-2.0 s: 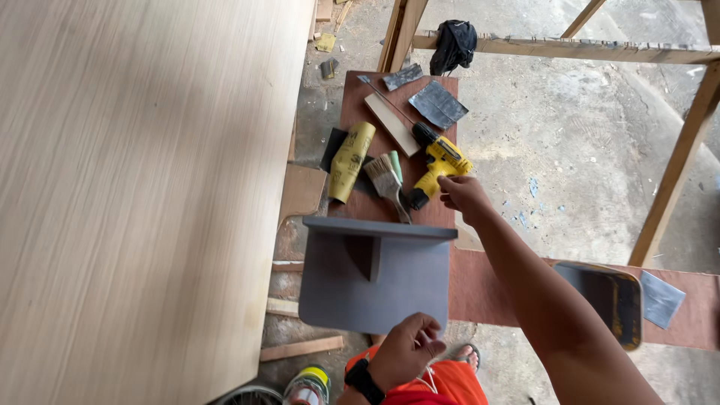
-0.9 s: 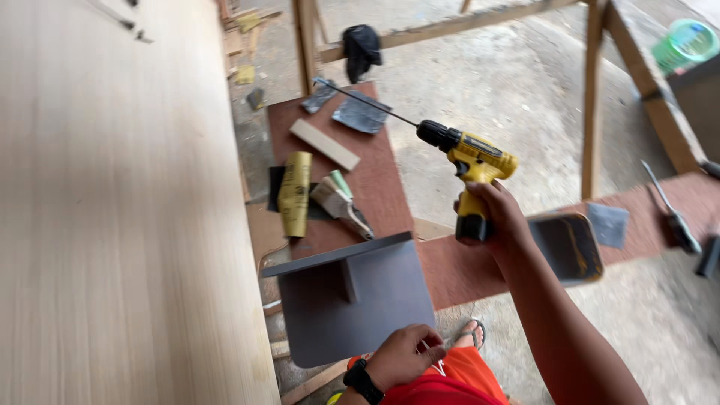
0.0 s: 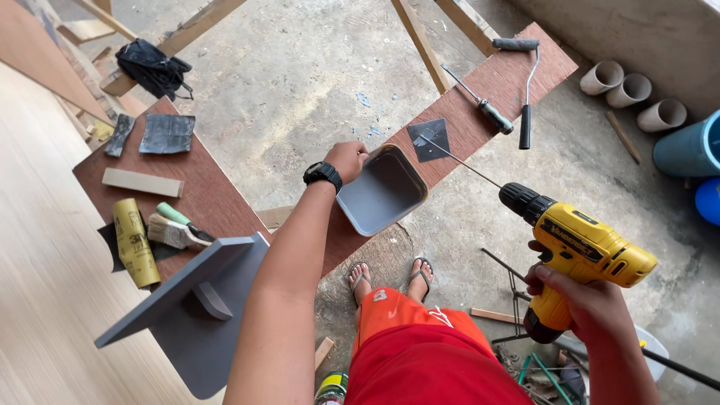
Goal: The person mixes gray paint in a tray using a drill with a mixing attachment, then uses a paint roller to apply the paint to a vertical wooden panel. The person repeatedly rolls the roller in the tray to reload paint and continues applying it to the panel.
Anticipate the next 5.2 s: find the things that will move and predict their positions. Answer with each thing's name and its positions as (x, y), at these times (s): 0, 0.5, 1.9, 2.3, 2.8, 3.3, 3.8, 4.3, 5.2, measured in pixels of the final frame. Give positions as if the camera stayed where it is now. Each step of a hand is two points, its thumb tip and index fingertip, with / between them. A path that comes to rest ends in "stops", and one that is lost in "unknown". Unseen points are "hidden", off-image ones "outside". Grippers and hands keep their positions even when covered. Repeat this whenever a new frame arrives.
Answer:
yellow cordless drill with mixing rod: (577, 250) (533, 270) (486, 277) (486, 274) (468, 272) (459, 247) (440, 205) (428, 189) (426, 192)
square gray paint tray with yellow rim: (380, 189) (369, 182) stops
left hand: (369, 159)/(368, 166) (337, 186)/(333, 189) (340, 193)/(336, 197) (342, 190)/(337, 195) (340, 191)/(337, 193) stops
right hand: (542, 278)/(542, 245) (505, 301)/(509, 268) (470, 310)/(467, 274) (466, 307)/(468, 278) (454, 297)/(454, 296) (452, 281)/(459, 281) (442, 245)/(449, 238) (433, 232)/(439, 225) (434, 236)/(435, 230)

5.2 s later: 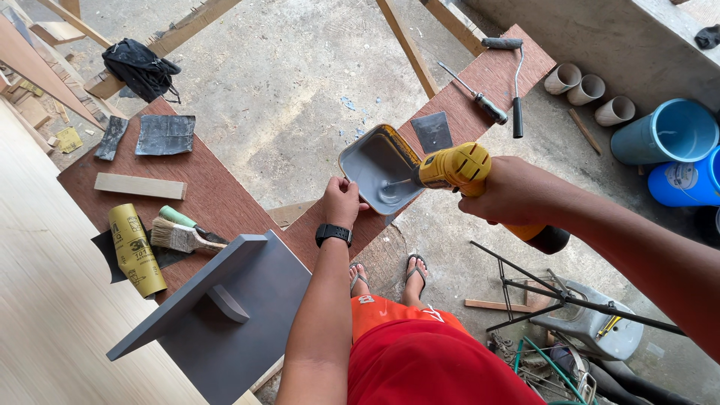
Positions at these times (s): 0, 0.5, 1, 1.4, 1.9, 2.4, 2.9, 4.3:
yellow cordless drill with mixing rod: (461, 170) (457, 164) (447, 149) (434, 142) (435, 146) (436, 147) (426, 143) (477, 177)
right hand: (466, 213)/(466, 208) (462, 209)/(465, 203) (450, 194)/(452, 183) (440, 187)/(442, 178) (441, 189)/(442, 179) (445, 190)/(448, 184) (433, 184)/(436, 179) (482, 214)/(488, 205)

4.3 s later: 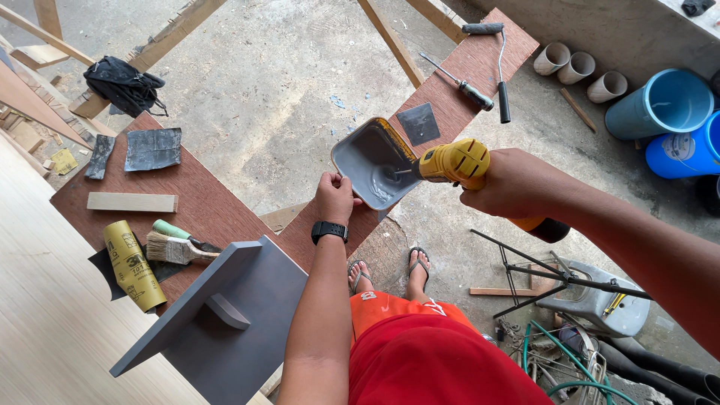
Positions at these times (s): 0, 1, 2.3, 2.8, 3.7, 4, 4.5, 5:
yellow cordless drill with mixing rod: (460, 165) (456, 155) (412, 133) (403, 140) (427, 161) (434, 152) (424, 158) (426, 164)
right hand: (468, 202)/(474, 193) (464, 200)/(469, 195) (425, 176)/(429, 166) (417, 179)/(420, 170) (437, 198)/(450, 192) (445, 191)/(459, 189) (437, 197)/(446, 193) (438, 199)/(442, 193)

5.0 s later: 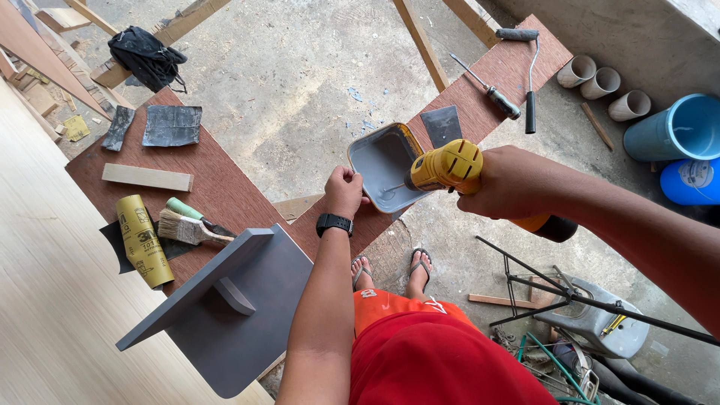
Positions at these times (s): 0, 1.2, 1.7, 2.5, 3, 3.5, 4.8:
yellow cordless drill with mixing rod: (453, 169) (455, 170) (441, 184) (437, 194) (438, 192) (438, 194) (446, 178)
right hand: (463, 206)/(467, 200) (463, 208)/(472, 200) (455, 214)/(469, 214) (452, 218)/(471, 225) (452, 217)/(469, 223) (453, 220)/(470, 228) (458, 208)/(474, 211)

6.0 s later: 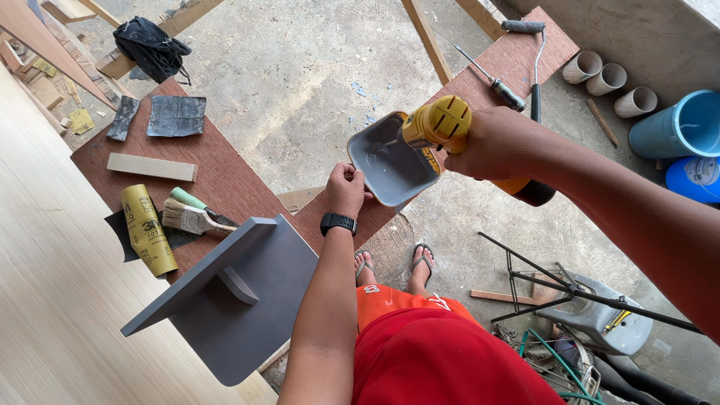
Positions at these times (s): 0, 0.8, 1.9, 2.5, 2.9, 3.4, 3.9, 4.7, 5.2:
yellow cordless drill with mixing rod: (443, 127) (470, 140) (447, 139) (449, 153) (469, 150) (460, 163) (443, 163) (464, 158) (460, 150)
right hand: (445, 168)/(461, 164) (473, 184)/(486, 179) (449, 180)/(459, 168) (453, 193)/(465, 181) (468, 190)/(484, 183) (466, 202)/(481, 195) (450, 201)/(461, 194) (465, 199)/(483, 191) (459, 193)/(476, 185)

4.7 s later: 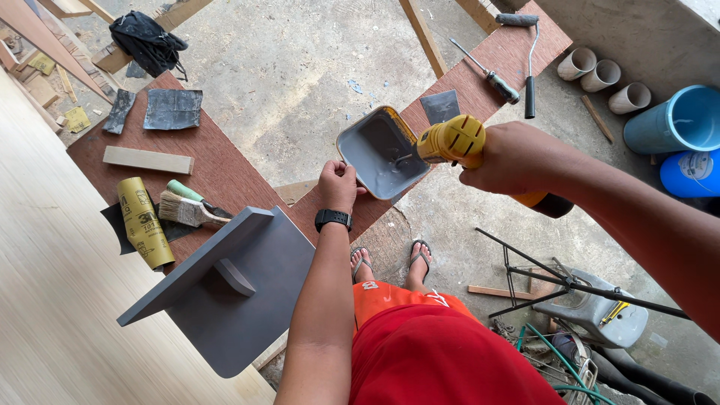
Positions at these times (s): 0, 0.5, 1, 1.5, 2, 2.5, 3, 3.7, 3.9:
yellow cordless drill with mixing rod: (458, 143) (453, 134) (444, 132) (448, 135) (450, 136) (452, 143) (439, 145) (456, 128) (462, 136)
right hand: (459, 184)/(477, 176) (453, 176)/(469, 169) (444, 174)/(462, 167) (451, 175)/(465, 166) (454, 179)/(468, 170) (455, 183)/(465, 173) (444, 183)/(454, 174) (455, 173)/(474, 170) (464, 182)/(482, 182)

